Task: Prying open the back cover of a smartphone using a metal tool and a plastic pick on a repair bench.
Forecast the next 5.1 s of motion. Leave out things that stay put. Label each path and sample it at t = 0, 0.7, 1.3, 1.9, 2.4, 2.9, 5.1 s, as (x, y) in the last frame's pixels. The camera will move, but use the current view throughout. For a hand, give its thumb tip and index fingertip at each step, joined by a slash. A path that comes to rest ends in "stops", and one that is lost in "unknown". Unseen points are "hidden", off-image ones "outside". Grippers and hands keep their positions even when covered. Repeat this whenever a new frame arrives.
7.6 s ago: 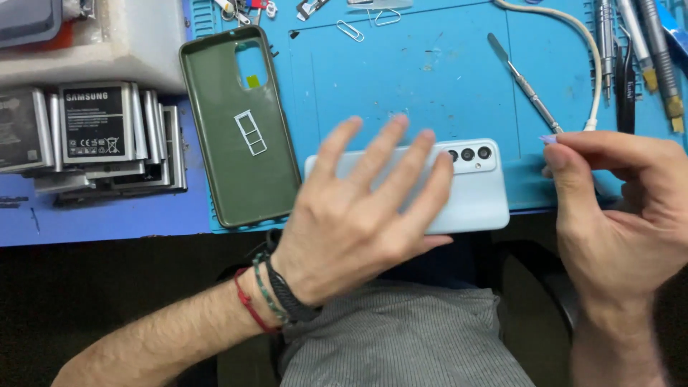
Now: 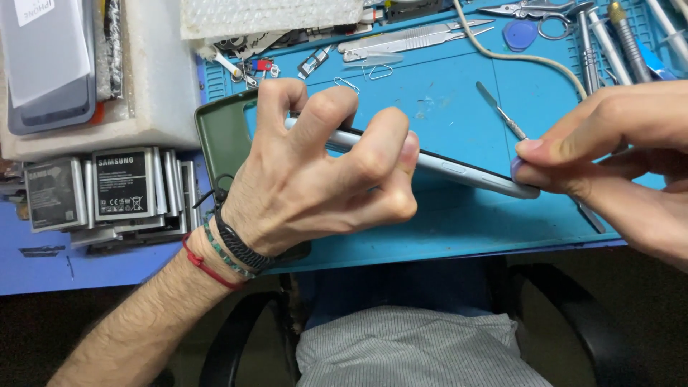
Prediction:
light blue smartphone: (414, 161) (406, 169) (390, 178) (498, 251) (441, 206) (454, 199) (414, 184)
light purple plastic pick: (517, 167) (542, 188) (495, 168) stops
flat metal pry tool: (523, 139) (523, 139) (523, 139) (523, 139) (523, 139) (523, 139) (486, 188)
left hand: (400, 138)/(394, 171) (364, 131)/(390, 142) (347, 170)/(391, 148) outside (498, 243)/(528, 257) (500, 226)/(520, 216) (348, 183)/(330, 165)
right hand: (519, 178)/(526, 167) (576, 193)/(570, 199) (523, 168)/(523, 127) (547, 242)/(495, 186) (539, 219)/(494, 185) (595, 236)/(586, 202) (534, 198)/(511, 172)

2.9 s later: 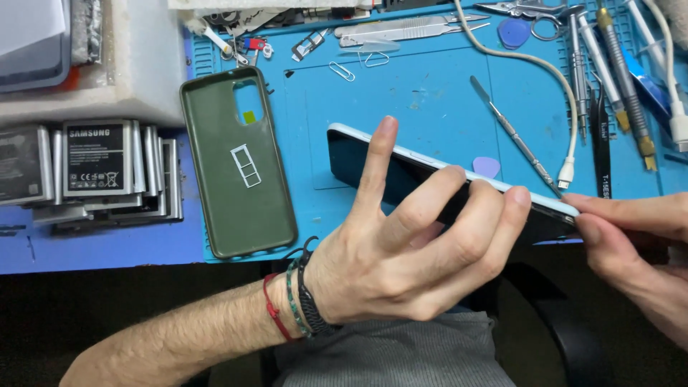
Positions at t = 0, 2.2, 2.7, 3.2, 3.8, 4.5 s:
light blue smartphone: (449, 185) (413, 167) (316, 164) (390, 173) (400, 168) (377, 157)
flat metal pry tool: (519, 142) (485, 171) hidden hidden (477, 191) (436, 174)
left hand: (502, 206)/(523, 194) (347, 161)/(329, 141) (288, 181)/(299, 160) (322, 184)/(346, 143) (340, 154)/(347, 138) (340, 163)/(337, 139)
right hand: (580, 227)/(572, 195) (530, 183)/(506, 161) unknown

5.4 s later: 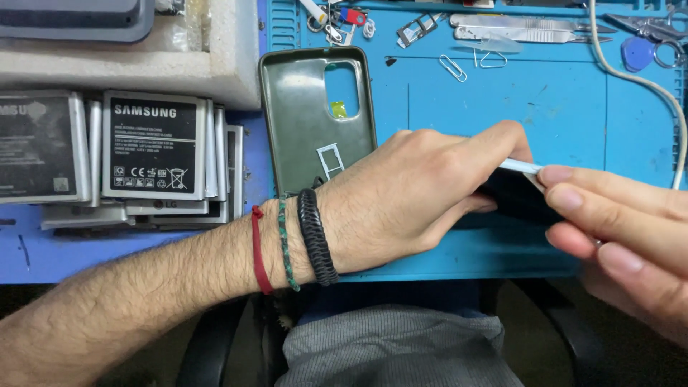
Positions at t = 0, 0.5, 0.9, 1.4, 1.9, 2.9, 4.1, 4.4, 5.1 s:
flat metal pry tool: (595, 240) (537, 190) (547, 192) (557, 194) (558, 196) hidden (571, 199) (568, 199) (560, 198)
left hand: (494, 201)/(507, 174) (493, 200)/(504, 177) (487, 197)/(505, 180) (491, 196)/(503, 181) (476, 188)/(502, 182) (456, 187)/(507, 180) (423, 187)/(499, 189) (433, 186)/(504, 189) (452, 184)/(508, 183)

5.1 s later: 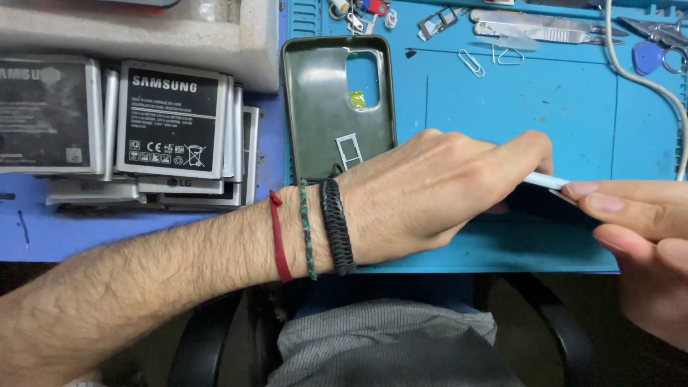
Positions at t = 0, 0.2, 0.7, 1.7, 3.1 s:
light blue smartphone: (540, 198) (536, 196) (536, 195) (535, 193) outside
flat metal pry tool: (565, 199) (563, 198) (573, 192) (612, 240) outside
left hand: (467, 180)/(526, 179) (498, 189)/(525, 179) (477, 181)/(524, 178) (447, 180)/(520, 183) outside
right hand: (615, 207)/(593, 202) (616, 207)/(594, 203) (620, 204)/(594, 197) (610, 244)/(634, 247) outside

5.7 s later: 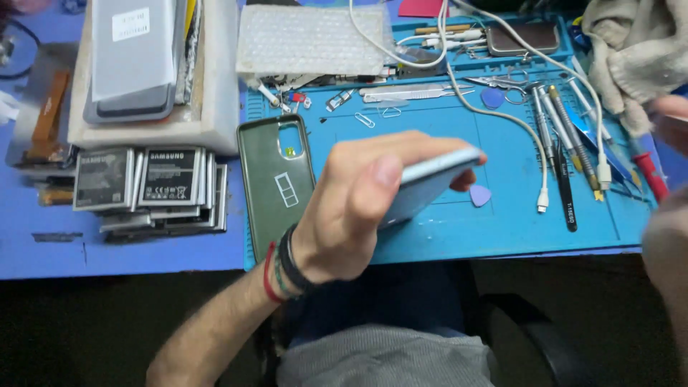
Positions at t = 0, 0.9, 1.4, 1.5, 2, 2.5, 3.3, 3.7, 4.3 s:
light blue smartphone: (421, 185) (441, 156) (406, 147) (404, 144) (414, 147) (418, 148) (483, 169) (476, 141) (465, 127)
flat metal pry tool: hidden (631, 167) (574, 178) (577, 179) (583, 183) (585, 180) (520, 154) (509, 136) (494, 140)
left hand: (408, 151)/(489, 157) (417, 132)/(493, 123) (366, 78)/(462, 101) (372, 74)/(462, 106) (382, 82)/(462, 114) (384, 78)/(469, 112) (505, 200)/(518, 107) (460, 190)/(478, 103) (445, 178)/(456, 103)
right hand: (648, 161)/(661, 130) (611, 173)/(580, 144) (595, 176)/(598, 165) (596, 178)/(597, 165) (597, 185)/(600, 163) (586, 177)/(594, 162) (436, 212)/(473, 128) (430, 191)/(474, 77) (428, 186)/(459, 74)

